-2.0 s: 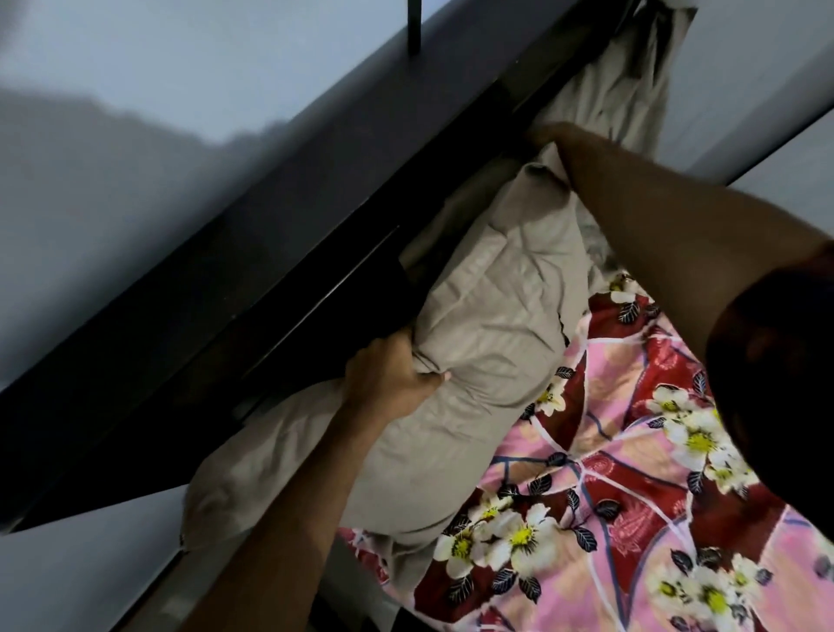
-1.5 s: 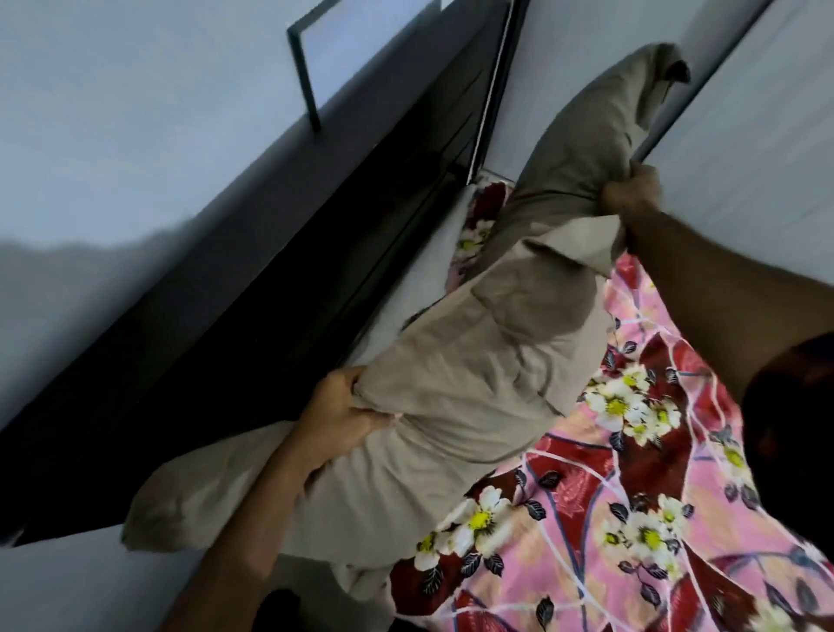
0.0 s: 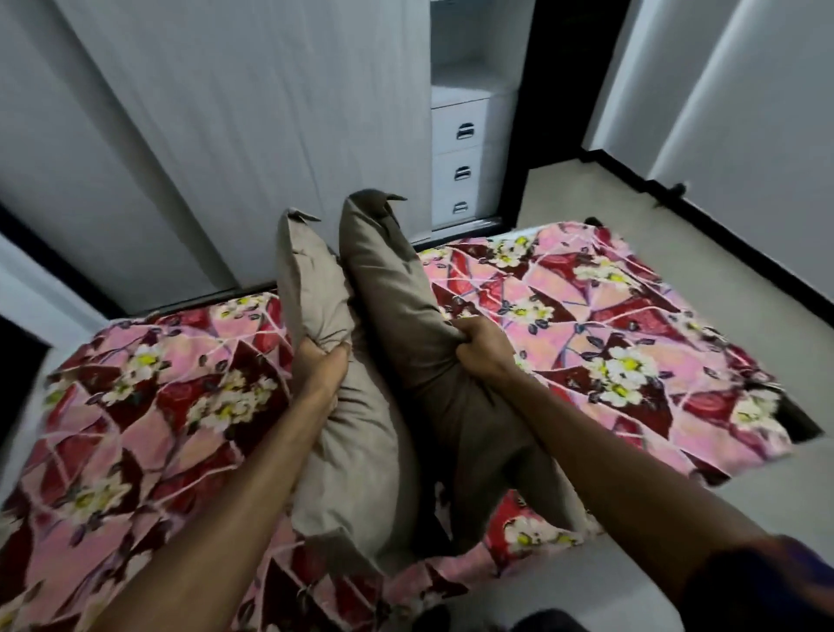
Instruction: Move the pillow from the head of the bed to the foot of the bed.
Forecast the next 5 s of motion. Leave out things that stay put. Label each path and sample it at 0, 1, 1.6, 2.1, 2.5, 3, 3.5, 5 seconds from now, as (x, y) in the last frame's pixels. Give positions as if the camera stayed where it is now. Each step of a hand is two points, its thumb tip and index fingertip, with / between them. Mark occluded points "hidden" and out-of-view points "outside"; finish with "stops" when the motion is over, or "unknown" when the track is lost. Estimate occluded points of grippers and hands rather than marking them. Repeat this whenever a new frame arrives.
beige pillow: (349, 410) (610, 323) (604, 315) stops
darker beige pillow: (443, 378) (717, 365) (784, 347) stops
pink floral blanket: (274, 417) (274, 417) (274, 417) (274, 417) (274, 417) (274, 417) (274, 417) (284, 442)
left hand: (351, 338)/(327, 338) (680, 296)/(662, 289) (651, 324)/(647, 318) (534, 491)/(545, 472) outside outside outside outside
right hand: (467, 351)/(441, 335) (724, 288)/(721, 297) (725, 272)/(714, 265) (600, 400)/(589, 401) (475, 581)/(469, 589) outside outside outside

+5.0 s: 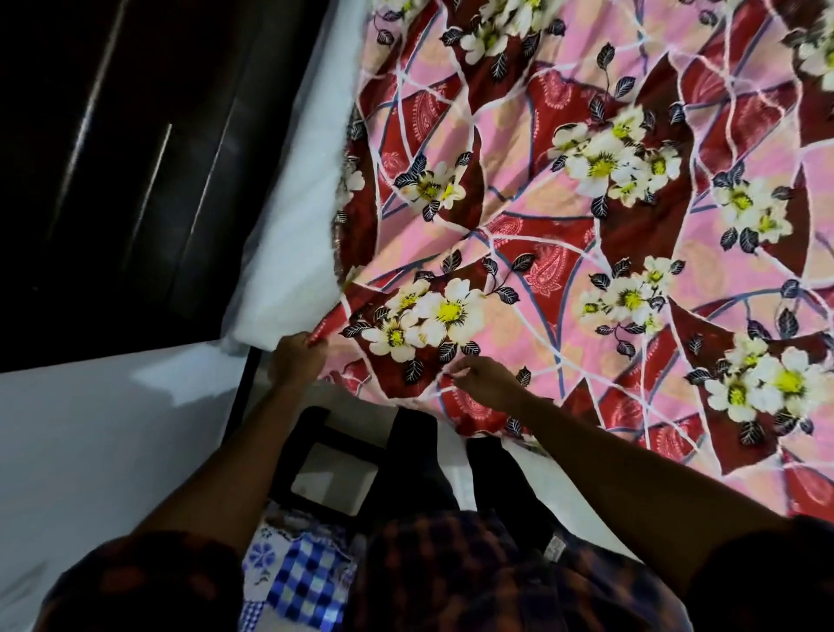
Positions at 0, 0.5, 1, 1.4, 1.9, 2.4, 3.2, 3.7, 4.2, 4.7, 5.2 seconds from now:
pink floral blanket: (612, 248) (599, 232) (625, 220) (602, 240) (602, 240) (549, 214) (626, 267) (684, 271) stops
left hand: (326, 339)/(318, 353) (321, 277)/(303, 288) (301, 312)/(285, 293) (390, 243)/(389, 235) (397, 77)/(379, 35) (397, 105)/(381, 36) (350, 121)/(376, 103) (500, 245)/(510, 247) (775, 541)/(799, 564) outside outside
right hand: (452, 380)/(449, 377) (341, 379)/(377, 294) (376, 356)/(373, 327) (465, 252)/(457, 243) (456, 32)/outside outside (430, 139)/(413, 118) (610, 348)/(598, 334) outside/(816, 618) outside outside

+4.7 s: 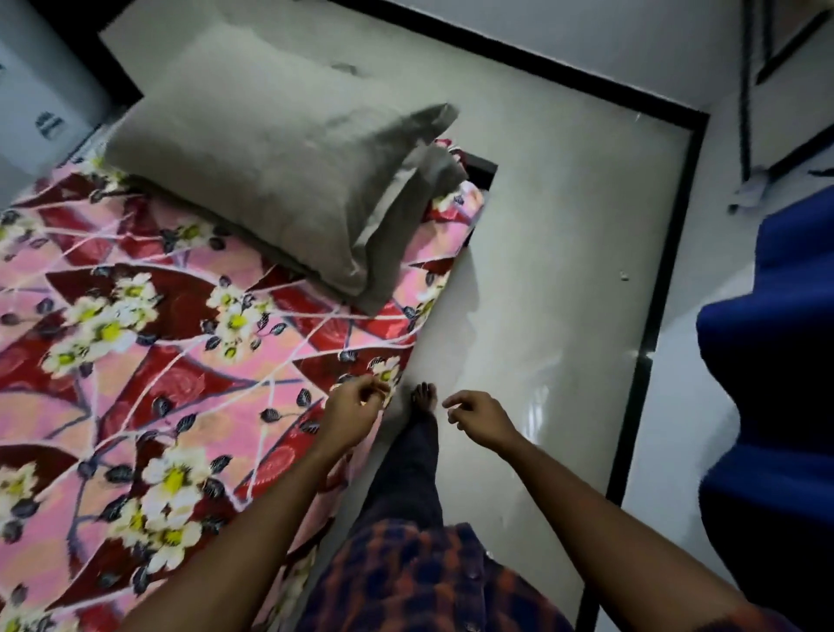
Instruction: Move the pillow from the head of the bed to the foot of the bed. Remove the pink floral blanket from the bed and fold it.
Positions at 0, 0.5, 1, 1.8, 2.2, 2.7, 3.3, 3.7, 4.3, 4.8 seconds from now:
beige pillow: (274, 150) (274, 150) (274, 150) (274, 150) (274, 150) (274, 150) (289, 174) (288, 167) (294, 172) (288, 164)
darker beige pillow: (391, 254) (391, 254) (391, 254) (391, 254) (391, 254) (391, 254) (387, 292) (383, 294) (388, 306) (361, 303)
pink floral blanket: (169, 378) (169, 378) (241, 192) (372, 146) (386, 142) (259, 177) (168, 312) stops
left hand: (376, 397)/(390, 394) (448, 222)/(459, 222) (477, 111)/(472, 105) (466, 147)/(468, 146) (483, 153)/(474, 157) (497, 101)/(502, 102) (293, 171)/(289, 205) (283, 174)/(289, 205) (293, 182)/(280, 216) (275, 181)/(280, 195)
right hand: (453, 416)/(441, 412) (495, 249)/(485, 245) (491, 160)/(480, 157) (481, 148)/(480, 159) (482, 160)/(473, 138) (480, 191)/(475, 193) (361, 99)/(357, 105) (351, 104)/(347, 98) (370, 120)/(366, 127) (352, 106)/(348, 104)

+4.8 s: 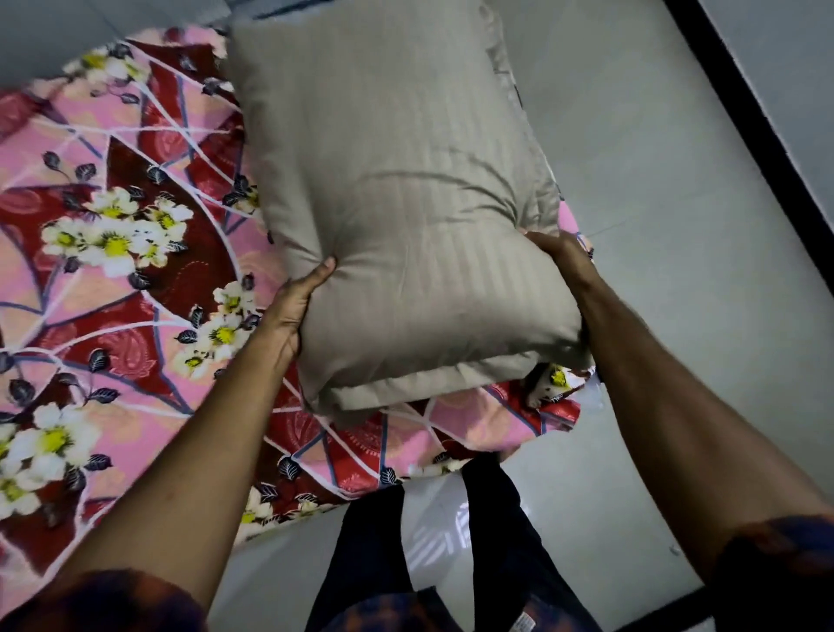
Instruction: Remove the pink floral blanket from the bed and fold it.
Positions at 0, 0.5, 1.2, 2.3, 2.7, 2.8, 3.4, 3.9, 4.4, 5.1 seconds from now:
beige pillow: (404, 208) (189, 184) (57, 306) (123, 317) stops
darker beige pillow: (352, 414) (305, 372) (238, 314) (190, 305) stops
pink floral blanket: (143, 300) (143, 300) (143, 300) (386, 255) (371, 247) (367, 248) (345, 244) (345, 244) (345, 244) (324, 215)
left hand: (337, 263)/(342, 268) outside/(6, 272) outside (561, 398)/(516, 335) (486, 403)/(473, 358) (511, 426)/(497, 379) (497, 278)/(493, 265) (585, 76)/(576, 77) (475, 7)/(428, 16) outside
right hand: (510, 235)/(515, 217) (284, 227)/(290, 212) (138, 379)/(172, 363) (536, 368)/(527, 363) (555, 360)/(545, 359) (579, 362)/(574, 367) (588, 257)/(583, 261) (616, 81)/(625, 75) (515, 11)/(516, 10) outside

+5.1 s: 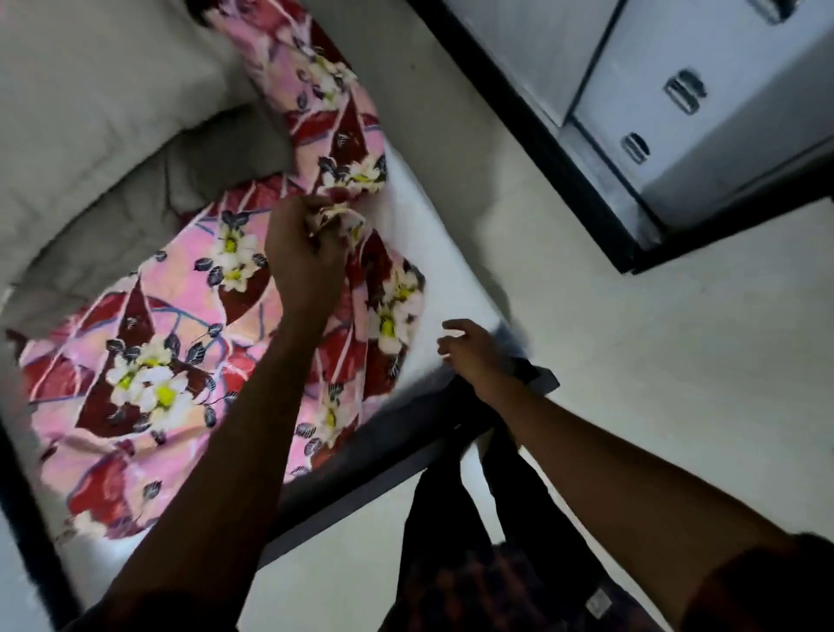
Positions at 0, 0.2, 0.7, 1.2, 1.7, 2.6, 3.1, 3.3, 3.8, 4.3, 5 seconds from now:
beige pillow: (91, 104) (91, 104) (91, 104) (91, 104) (91, 104) (91, 104) (91, 104) (91, 104) outside outside outside
darker beige pillow: (150, 202) (150, 202) (150, 202) (150, 202) (150, 202) (150, 202) (150, 202) (150, 202) (42, 301) (32, 301) outside
pink floral blanket: (222, 306) (196, 336) (245, 329) (245, 329) (221, 310) (216, 296) (50, 58) stops
left hand: (318, 223)/(322, 213) (342, 269)/(342, 255) (337, 491)/(334, 483) (190, 622)/(184, 608) outside outside outside outside outside outside/(22, 95) outside
right hand: (441, 348)/(438, 334) (417, 330)/(408, 316) (359, 439)/(361, 426) (173, 539)/(143, 490) (82, 484)/(90, 457) (54, 397)/(85, 382) (51, 293)/(62, 275) (67, 296)/(77, 289) (11, 134)/(73, 149) (23, 121)/(108, 160) outside

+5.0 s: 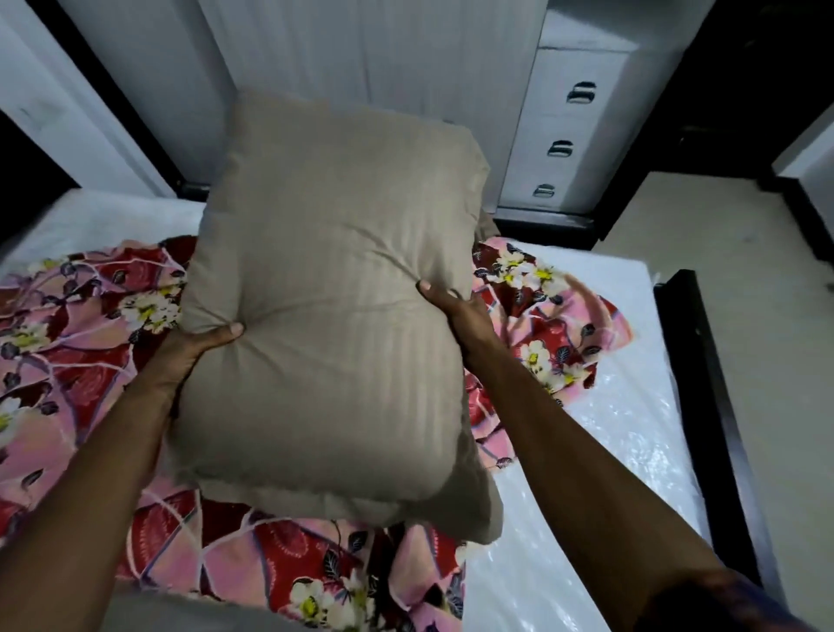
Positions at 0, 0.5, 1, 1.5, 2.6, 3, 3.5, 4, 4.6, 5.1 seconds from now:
beige pillow: (332, 313) (683, 375) (712, 476) (392, 408) (392, 408) (392, 408) (392, 408) (392, 408) (392, 408) hidden
darker beige pillow: (339, 515) (619, 569) outside (478, 370) (478, 370) (478, 370) (478, 370) (478, 370) (478, 370) hidden
pink floral blanket: (130, 378) (130, 378) (130, 378) (130, 378) (202, 352) (195, 362) (179, 369) (233, 363) (222, 362) (183, 353)
left hand: (243, 326)/(239, 313) (566, 385)/(542, 363) (586, 479)/(553, 464) (492, 418)/(482, 381) (312, 403)/(326, 389) (224, 452)/(182, 452) (277, 402)/(280, 398) (283, 414)/(287, 406) (152, 459)/(117, 434) (146, 409)/(150, 409)
right hand: (418, 297)/(425, 287) (733, 367)/(723, 357) (730, 492)/(758, 469) (577, 436)/(584, 408) (318, 409)/(328, 355) (292, 481)/(294, 442) (270, 471)/(299, 397) (389, 349)/(399, 337) (268, 450)/(298, 397) (246, 433)/(288, 391)

